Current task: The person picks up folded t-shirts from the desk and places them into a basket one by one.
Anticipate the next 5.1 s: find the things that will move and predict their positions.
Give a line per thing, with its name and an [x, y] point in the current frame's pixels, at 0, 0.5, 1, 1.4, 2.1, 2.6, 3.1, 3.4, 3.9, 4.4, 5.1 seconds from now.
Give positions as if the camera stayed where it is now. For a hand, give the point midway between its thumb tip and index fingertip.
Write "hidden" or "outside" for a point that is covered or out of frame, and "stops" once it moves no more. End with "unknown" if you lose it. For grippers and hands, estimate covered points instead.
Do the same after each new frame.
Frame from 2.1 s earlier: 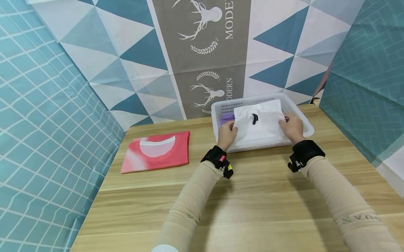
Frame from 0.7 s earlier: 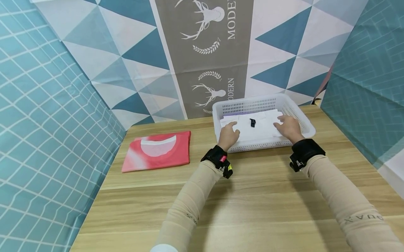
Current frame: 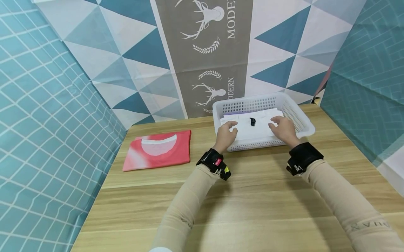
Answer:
folded pink-red t-shirt: [158, 150] [158, 150] [158, 150] [158, 150] [158, 150] [158, 150] [158, 150] [158, 149] [160, 150] [169, 161] [174, 167]
left hand: [234, 126] [233, 128] [220, 133] [209, 140] [180, 157] [152, 168] [137, 167] [137, 165] [140, 168] [151, 179] [128, 185]
right hand: [269, 121] [257, 123] [232, 129] [216, 138] [196, 156] [189, 159] [184, 155] [181, 155] [185, 160] [198, 172] [203, 172]

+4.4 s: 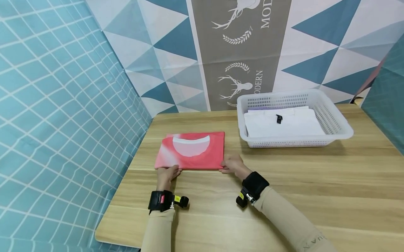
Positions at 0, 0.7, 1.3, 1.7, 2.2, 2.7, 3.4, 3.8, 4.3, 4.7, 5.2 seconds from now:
folded pink-red t-shirt: [191, 151] [195, 158] [205, 165] [212, 179] [213, 179] [232, 185] [253, 192] stops
left hand: [172, 167] [151, 170] [163, 180] [168, 190] [172, 177] [189, 184] [205, 184] [212, 185] [214, 181] stops
right hand: [218, 165] [223, 166] [237, 176] [246, 189] [246, 179] [267, 185] [292, 188] [286, 185] [284, 180] stops

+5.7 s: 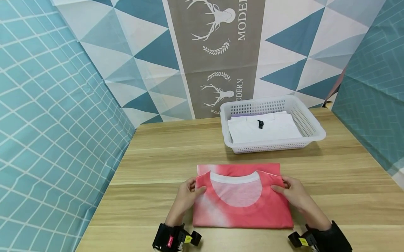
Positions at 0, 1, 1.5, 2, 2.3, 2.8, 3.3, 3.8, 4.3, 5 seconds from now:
folded pink-red t-shirt: [241, 196] [244, 185] [249, 174] [253, 168] [255, 164] [259, 155] [263, 147] [270, 135] [272, 125] [275, 111]
left hand: [201, 185] [203, 181] [206, 174] [209, 166] [211, 162] [214, 154] [219, 144] [225, 133] [228, 122] [232, 110]
right hand: [270, 185] [277, 180] [283, 171] [288, 164] [291, 159] [297, 150] [302, 139] [310, 125] [312, 114] [310, 97]

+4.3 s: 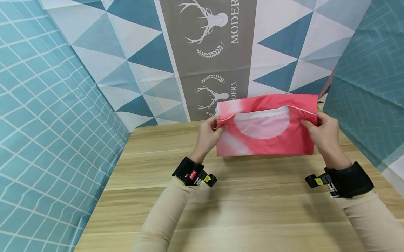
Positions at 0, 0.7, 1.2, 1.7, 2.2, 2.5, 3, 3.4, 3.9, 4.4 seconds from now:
folded pink-red t-shirt: [266, 126] [268, 112] [267, 111] [266, 116] [266, 118] [266, 119] [264, 121] [263, 124] [259, 126] hidden
left hand: [223, 123] [227, 112] [228, 111] [229, 116] [230, 117] [231, 119] [232, 122] stops
right hand: [304, 114] [302, 98] [299, 97] [297, 104] [298, 107] [297, 109] [294, 114] [287, 118] [283, 117] unknown

